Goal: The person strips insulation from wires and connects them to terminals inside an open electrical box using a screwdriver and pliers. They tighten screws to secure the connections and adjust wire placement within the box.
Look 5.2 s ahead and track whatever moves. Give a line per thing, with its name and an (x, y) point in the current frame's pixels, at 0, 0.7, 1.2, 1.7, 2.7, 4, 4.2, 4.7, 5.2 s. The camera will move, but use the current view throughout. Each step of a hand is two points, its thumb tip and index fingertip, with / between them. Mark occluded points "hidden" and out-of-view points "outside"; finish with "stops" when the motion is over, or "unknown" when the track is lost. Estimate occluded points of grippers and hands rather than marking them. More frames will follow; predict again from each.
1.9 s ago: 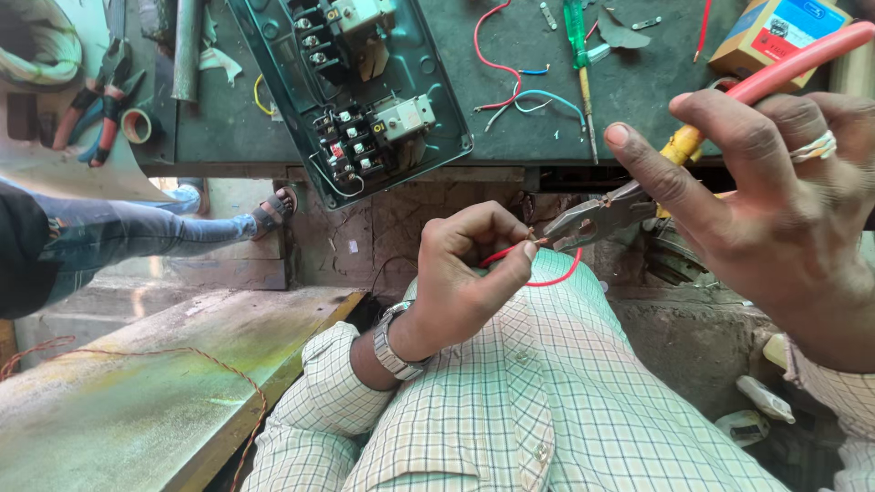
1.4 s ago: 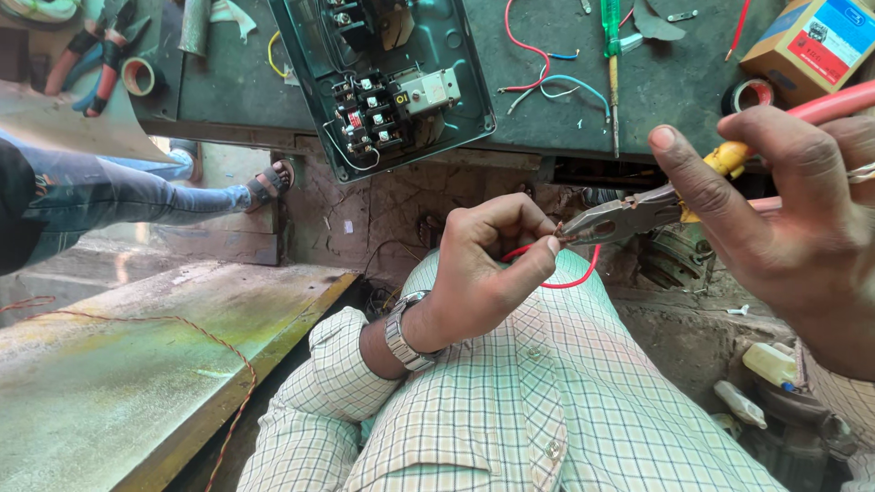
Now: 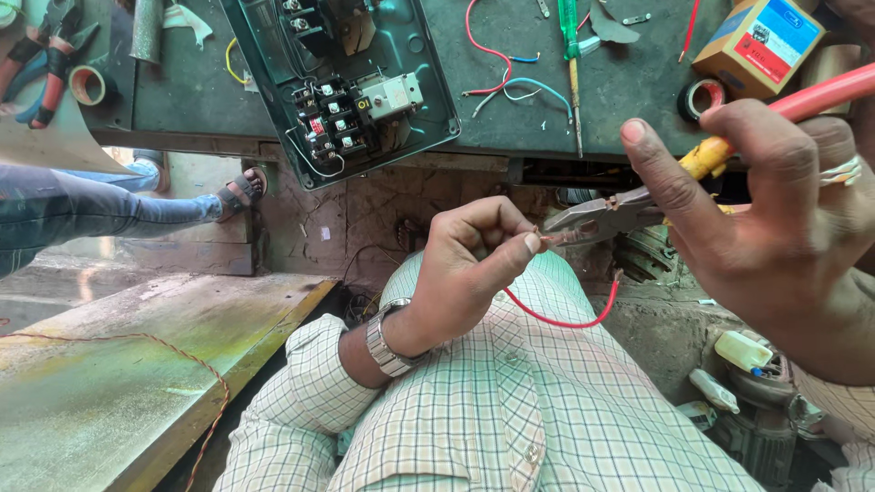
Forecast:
pliers with red and yellow handles: (684, 189) (676, 230) (602, 197) (605, 210) (691, 115) (657, 71) (668, 61) (639, 43) (639, 43)
thick red wire with stripped ends: (558, 324) (491, 254) (501, 243) (499, 247) (542, 234) (531, 209) (519, 176) (469, 28) (480, 23)
thin wavy red wire: (492, 53) (492, 53) (492, 53) (492, 53) (492, 53) (492, 53) (492, 53) (492, 53) (563, 59)
left hand: (533, 244)/(529, 249) (522, 255)/(521, 243) (523, 248)/(511, 241) (523, 254)/(514, 247) (477, 176)/(471, 193) (510, 176)/(528, 161) (493, 176)/(505, 160) (473, 132)/(468, 107) (475, 99)/(477, 72)
right hand: (696, 161)/(638, 126) (663, 262)/(636, 230) (683, 174)/(602, 148) (672, 223)/(611, 175) (600, 191)/(602, 174) (631, 160)/(651, 88) (632, 152)/(659, 84) (491, 95)/(502, 72) (586, 118)/(593, 104)

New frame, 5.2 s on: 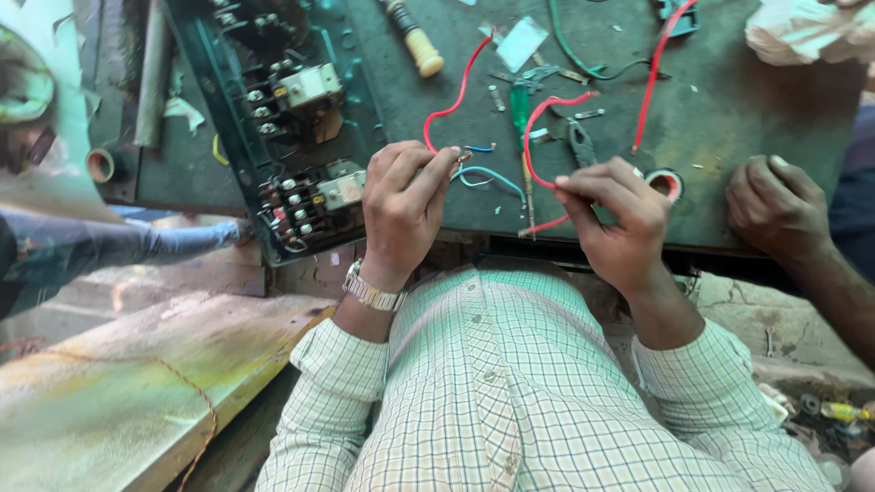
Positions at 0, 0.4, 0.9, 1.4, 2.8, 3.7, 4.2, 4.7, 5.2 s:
thick red wire with stripped ends: (455, 104) (460, 93) (465, 90) (438, 80) (455, 118) (422, 97) (314, 94) (308, 130) (300, 131)
thin wavy red wire: (528, 148) (578, 169) (527, 147) (490, 76) (490, 76) (490, 76) (490, 76) (466, 115) (468, 91)
short light blue wire: (487, 172) (487, 172) (487, 172) (487, 172) (487, 172) (487, 172) (493, 156) (499, 142) (508, 126)
left hand: (452, 169)/(452, 148) (454, 166)/(454, 150) (438, 152)/(437, 141) (406, 159)/(409, 153) (428, 213)/(421, 204) (337, 200)/(351, 196) (326, 215)/(318, 201) (320, 212)/(304, 197) (321, 237)/(304, 225)
right hand: (557, 187)/(562, 177) (573, 216)/(585, 208) (557, 179)/(554, 163) (513, 173)/(512, 150) (490, 136)/(473, 112) (535, 106)/(558, 94) (554, 101)/(569, 83) (548, 105)/(553, 89) (548, 101)/(549, 83)

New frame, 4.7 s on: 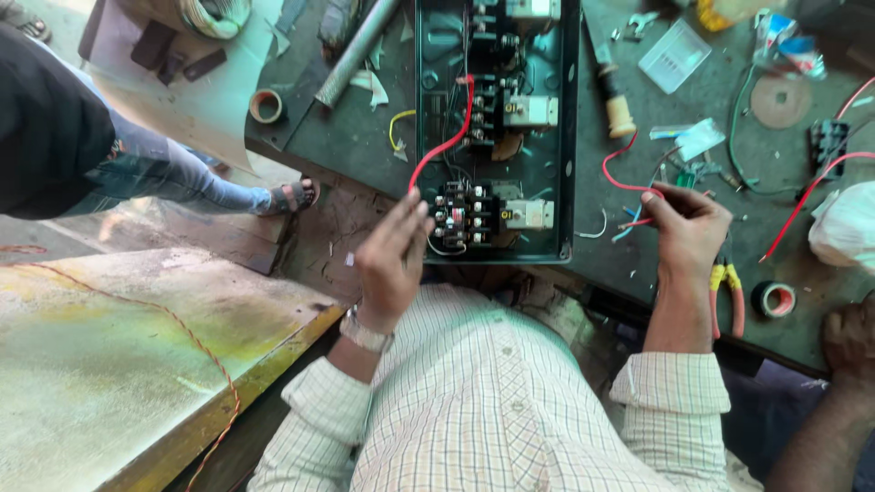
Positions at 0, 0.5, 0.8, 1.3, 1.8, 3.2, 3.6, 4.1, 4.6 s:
thick red wire with stripped ends: (457, 137) (465, 138) (489, 140) (499, 222) (472, 280) (443, 234) (332, 243) (391, 170) (415, 210)
thin wavy red wire: (615, 184) (625, 165) (624, 173) (616, 164) stops
short light blue wire: (634, 219) (649, 210) (630, 199) (621, 147) stops
left hand: (429, 216)/(422, 196) (437, 244)/(429, 227) (425, 236)/(423, 221) (429, 253)/(428, 238) (417, 193)/(439, 164) (426, 241)/(420, 232) (420, 265)/(414, 265) (410, 161)/(414, 160) (430, 120)/(426, 117)
right hand: (647, 195)/(655, 183) (656, 194)/(660, 178) (648, 188)/(663, 176) (531, 163)/(537, 127) (485, 188)/(473, 181) (457, 231)/(458, 250) (444, 253)/(444, 248) (476, 240)/(471, 208) (457, 256)/(458, 240)

